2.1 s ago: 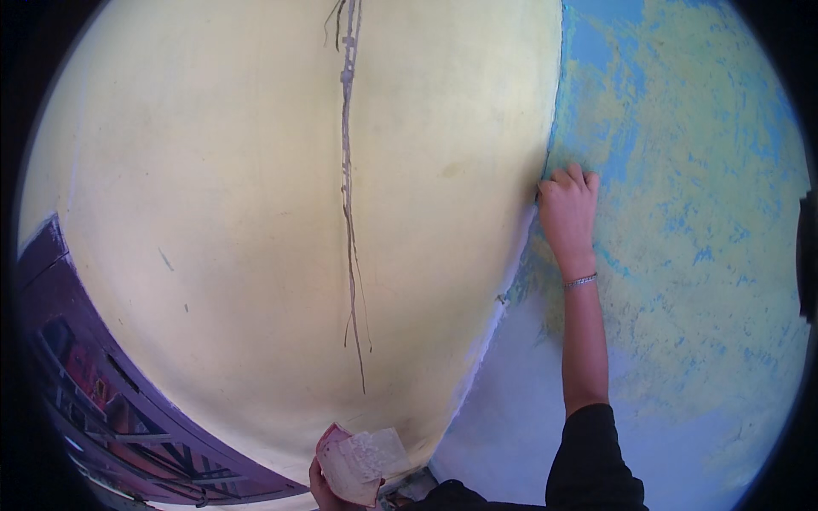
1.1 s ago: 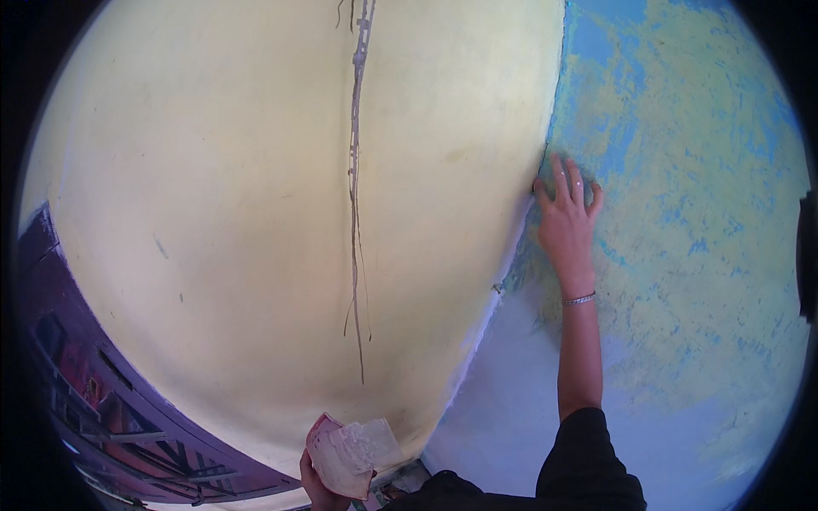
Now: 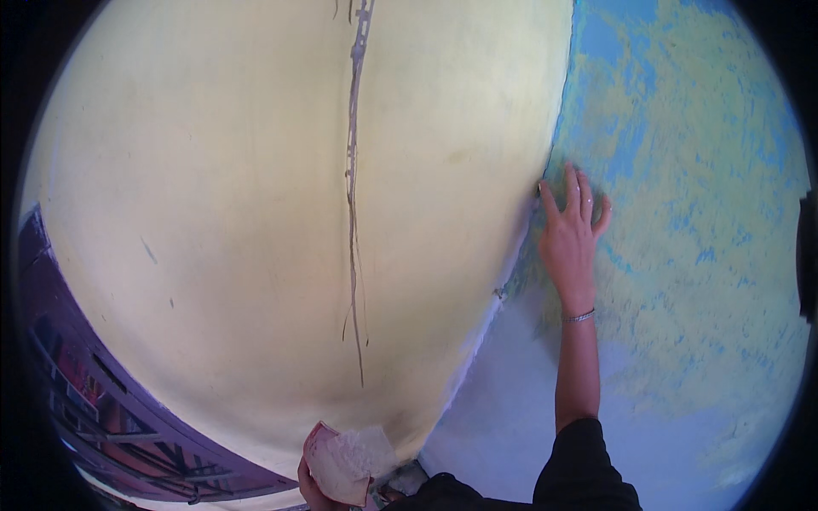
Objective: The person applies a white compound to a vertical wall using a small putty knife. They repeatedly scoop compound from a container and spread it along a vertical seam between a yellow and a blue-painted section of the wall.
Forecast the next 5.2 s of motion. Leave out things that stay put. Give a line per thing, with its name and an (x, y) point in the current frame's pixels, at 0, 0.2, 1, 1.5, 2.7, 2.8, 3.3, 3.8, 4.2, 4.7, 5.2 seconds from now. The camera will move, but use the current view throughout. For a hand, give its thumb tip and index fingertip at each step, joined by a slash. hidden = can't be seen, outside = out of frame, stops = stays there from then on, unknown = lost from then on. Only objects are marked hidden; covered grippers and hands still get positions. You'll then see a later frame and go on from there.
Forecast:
small red compound container: (335, 465) (332, 461) (322, 456) (321, 464) (316, 468) (316, 468) (357, 466) (380, 464) (370, 465) stops
compound-coated putty knife: (363, 452) (361, 453) (355, 457) (352, 461) (346, 464) (347, 462) (382, 451) (410, 453) (393, 466) (395, 476) (394, 468)
left hand: (300, 457)/(325, 442) (300, 452)/(324, 438) (292, 436)/(314, 423) (288, 441)/(309, 426) (288, 450)/(307, 432) (289, 452)/(307, 433) (322, 457)/(347, 443) (347, 455)/(376, 444) (337, 457)/(367, 444) (332, 456)/(366, 442) (339, 456)/(371, 443)
right hand: (563, 220)/(549, 185) (559, 224)/(550, 194) (536, 219)/(535, 214) (537, 216)/(538, 213) (543, 217)/(544, 214) (550, 249)/(551, 243) (380, 472)/(392, 435) (409, 456)/(418, 439) (393, 472)/(394, 461) (395, 482)/(395, 469) (395, 474)/(396, 462)

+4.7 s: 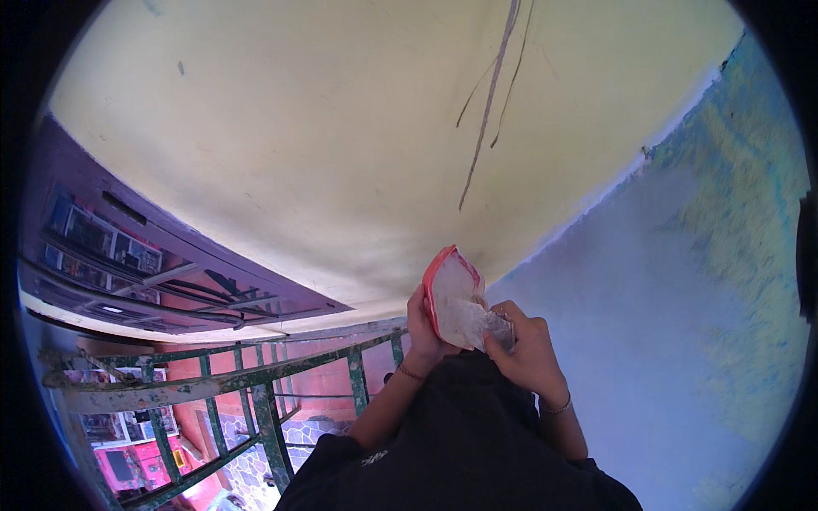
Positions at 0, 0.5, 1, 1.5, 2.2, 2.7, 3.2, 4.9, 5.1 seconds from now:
compound-coated putty knife: (488, 326) (488, 314) (493, 301) (601, 246) (721, 110) (711, 98) (707, 96) (717, 65) (742, 99)
left hand: (416, 284)/(461, 272) (425, 285)/(465, 274) (423, 283)/(459, 270) (418, 278)/(457, 272) (416, 274)/(452, 257) (416, 265)/(456, 256) (420, 266)/(452, 253) unknown
right hand: (486, 334)/(490, 317) (487, 322)/(492, 306) (499, 303)/(504, 291) (597, 257)/(604, 247) (711, 110)/(719, 113) (701, 102)/(711, 103) (697, 98)/(702, 107) (706, 65)/(719, 70) (734, 102)/(747, 106)

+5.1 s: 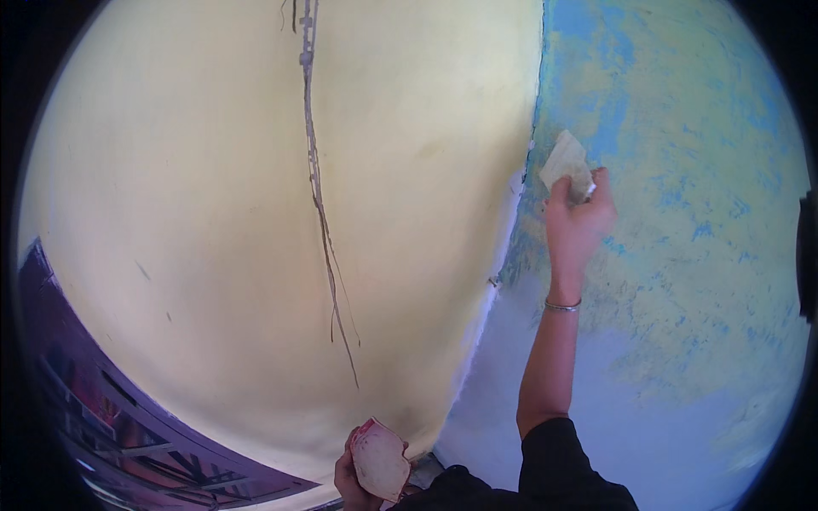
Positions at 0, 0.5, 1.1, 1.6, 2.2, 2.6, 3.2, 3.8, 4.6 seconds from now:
compound-coated putty knife: (569, 169) (512, 197) (539, 190) (520, 176) (554, 176) (532, 180) (536, 171) (556, 162) (539, 181)
right hand: (562, 178)/(575, 170) (506, 216)/(515, 195) (537, 202)/(548, 184) (513, 192)/(521, 174) (550, 178)/(564, 176) (527, 183)/(542, 177) (537, 175)/(545, 168) (553, 168)/(570, 160) (550, 179)/(544, 152)

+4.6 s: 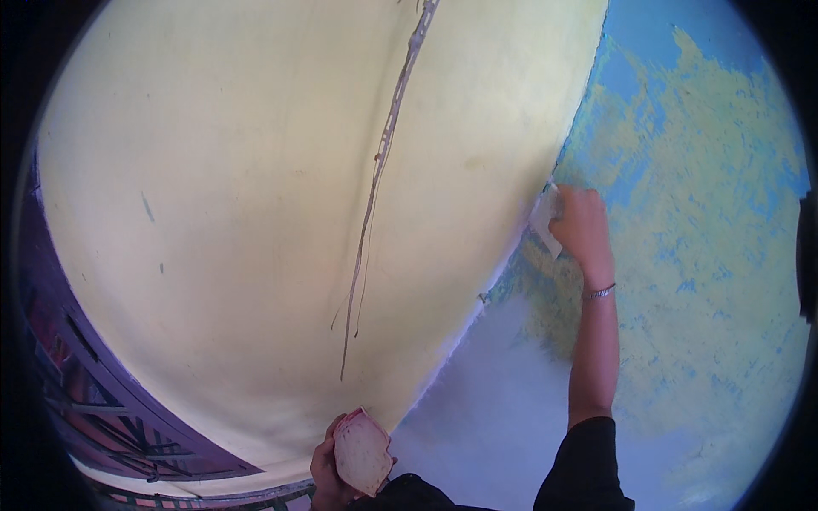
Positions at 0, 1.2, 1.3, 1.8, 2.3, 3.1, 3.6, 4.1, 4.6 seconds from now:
compound-coated putty knife: (550, 218) (562, 231) (562, 233) (561, 237) (562, 232) (543, 218) (541, 225) (523, 218) (533, 220)
right hand: (560, 219)/(559, 194) (560, 233)/(568, 232) (562, 232)/(573, 231) (563, 238)/(576, 234) (563, 234)/(573, 233) (530, 235)/(543, 226) (527, 243)/(540, 232) (509, 236)/(520, 229) (513, 239)/(532, 225)

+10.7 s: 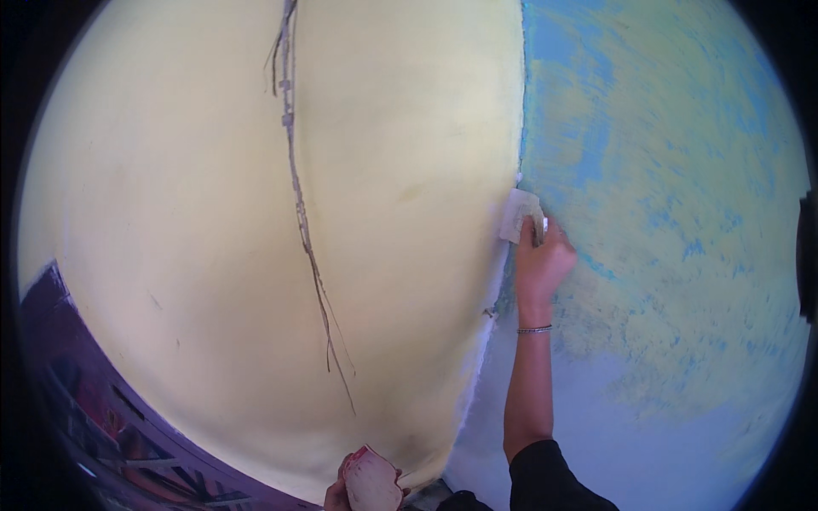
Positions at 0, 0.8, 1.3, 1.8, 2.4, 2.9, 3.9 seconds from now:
compound-coated putty knife: (524, 218) (553, 218) (539, 218) (541, 218) (502, 215) (505, 217) (508, 222)
right hand: (532, 218)/(538, 220) (552, 218)/(562, 221) (539, 216)/(555, 217) (538, 219)/(549, 219) (488, 236)/(504, 209) (495, 236)/(515, 207) (490, 245)/(513, 216)

